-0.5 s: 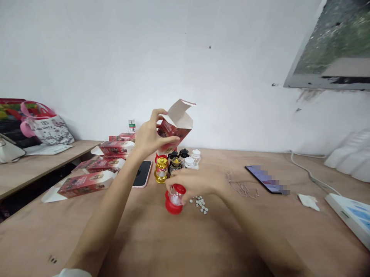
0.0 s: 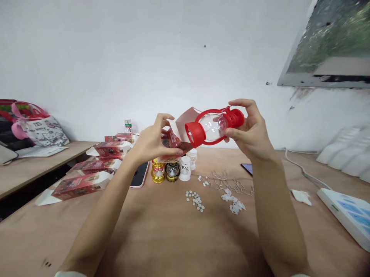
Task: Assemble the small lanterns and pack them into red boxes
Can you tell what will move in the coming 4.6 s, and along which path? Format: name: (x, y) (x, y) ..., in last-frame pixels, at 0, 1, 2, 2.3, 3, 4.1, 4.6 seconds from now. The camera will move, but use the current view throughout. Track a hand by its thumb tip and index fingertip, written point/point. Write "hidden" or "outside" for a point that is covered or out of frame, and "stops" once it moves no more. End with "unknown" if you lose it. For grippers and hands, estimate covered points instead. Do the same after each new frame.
red cardboard lantern box: (178, 137) (191, 153) (194, 151) (194, 155) (190, 160) (200, 126) (179, 142)
small red lantern: (214, 127) (203, 133) (198, 139) (199, 144) hidden hidden hidden
left hand: (182, 152)/(174, 122) (198, 159)/(184, 134) (196, 151)/(196, 117) (194, 158)/(199, 125) (193, 159)/(200, 142) unknown
right hand: (220, 132)/(228, 105) (198, 142)/(205, 120) (214, 121)/(228, 95) (218, 120)/(211, 111) (208, 126)/(199, 121) (197, 133)/(204, 115) (180, 146)/(177, 138)

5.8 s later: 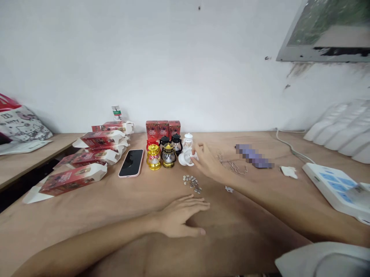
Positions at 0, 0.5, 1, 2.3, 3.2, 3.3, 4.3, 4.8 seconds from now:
small white lantern: (186, 158) (170, 184) (163, 174) (167, 176) (174, 182) stops
left hand: (206, 240)/(213, 209) (181, 189)/(179, 183) (175, 180)/(165, 167) (172, 182)/(167, 169) (175, 186)/(173, 175) (175, 187)/(174, 175) (172, 185)/(172, 170) (175, 189)/(177, 166)
right hand: (193, 157)/(191, 156) (188, 210)/(184, 208) (178, 189)/(175, 174) (181, 168)/(179, 169) (187, 181)/(186, 181) (186, 183)/(184, 183) (185, 180)/(186, 180) (184, 186)/(184, 182)

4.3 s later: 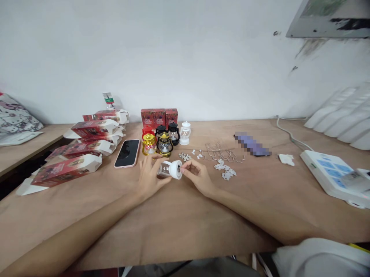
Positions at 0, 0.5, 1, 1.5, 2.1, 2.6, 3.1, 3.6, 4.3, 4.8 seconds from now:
small white lantern: (170, 169) (168, 171) (169, 174) (170, 172) (174, 176) (170, 169) (172, 171) (173, 174) stops
silver button battery: (180, 168) (178, 176) hidden hidden hidden hidden hidden hidden hidden hidden
silver button battery: hidden hidden hidden (185, 162) (176, 178) hidden hidden hidden hidden hidden
silver button battery: hidden hidden hidden hidden hidden hidden (186, 165) (182, 174) (177, 176) hidden
left hand: (168, 175)/(168, 160) (171, 178)/(173, 156) (170, 176)/(174, 159) (172, 177)/(173, 162) (177, 180)/(178, 165) (171, 174)/(172, 160) (172, 176)/(173, 161) (176, 178)/(176, 164) stops
right hand: (181, 170)/(182, 170) (180, 176)/(180, 171) (188, 162)/(187, 162) (189, 164)/(186, 165) (181, 178)/(180, 178) (192, 162)/(189, 161) (188, 164)/(187, 164) (186, 173)/(186, 174) (181, 177)/(179, 177) (178, 176)/(180, 169)

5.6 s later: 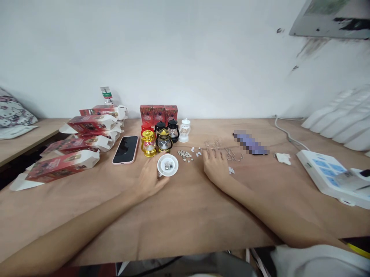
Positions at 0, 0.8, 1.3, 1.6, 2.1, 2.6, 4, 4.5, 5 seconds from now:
small white lantern: (167, 166) (169, 169) (173, 173) (173, 173) (175, 176) (176, 179) (175, 185) (170, 172) (174, 178)
white plastic battery cover: hidden (188, 169) (188, 175) (183, 175) (184, 176) (183, 181) (181, 188) (173, 170) (179, 179)
left hand: (166, 173)/(167, 154) (170, 174)/(171, 160) (175, 178)/(176, 165) (174, 179)/(175, 165) (176, 182)/(178, 168) (176, 184)/(179, 170) (179, 189)/(180, 176) (174, 179)/(173, 164) (178, 182)/(177, 171)
right hand: (209, 158)/(205, 156) (192, 169)/(185, 165) (193, 176)/(188, 172) (188, 178)/(182, 177) (185, 177)/(184, 176) (184, 182)/(183, 181) (181, 185)/(183, 182) (195, 162)/(191, 163) (187, 182)/(183, 181)

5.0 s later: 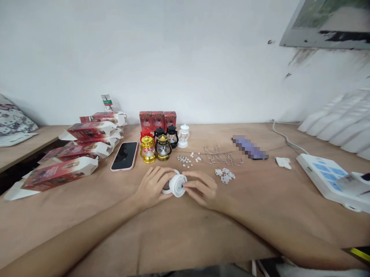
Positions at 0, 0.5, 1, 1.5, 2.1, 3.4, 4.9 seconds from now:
white plastic battery cover: (179, 185) (180, 186) (182, 186) (174, 180) (170, 182) (173, 190) (173, 194)
small white plastic tab: hidden hidden hidden hidden (186, 167) (178, 189) (178, 190)
left hand: (178, 189)/(177, 176) (177, 190)/(175, 178) (176, 189)/(176, 177) (169, 184)/(170, 171) (168, 187)/(169, 169) (172, 183)/(172, 180) (171, 185)/(173, 187)
right hand: (187, 188)/(184, 187) (188, 189)/(184, 190) (188, 189)/(184, 192) (200, 153)/(196, 149) (187, 163)/(191, 162) (178, 189)/(187, 190) (176, 190)/(184, 190)

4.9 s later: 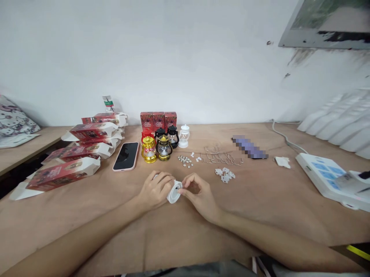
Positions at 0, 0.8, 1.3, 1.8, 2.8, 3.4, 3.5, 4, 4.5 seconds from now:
small white lantern: (172, 190) (170, 190) (155, 173) (164, 175) (169, 173) stops
white plastic battery cover: (175, 193) (177, 196) (150, 169) hidden hidden hidden hidden hidden hidden
thin wire lantern handle: hidden hidden (198, 157) (185, 182) (189, 175) stops
left hand: (173, 185)/(175, 186) (174, 186)/(177, 186) (165, 173)/(154, 162) (162, 162)/(158, 157) (164, 166)/(159, 166) stops
right hand: (177, 189)/(185, 189) (209, 149)/(214, 143) (196, 151)/(199, 157) (189, 171)/(187, 180) (191, 170)/(188, 178) (193, 168)/(188, 174) stops

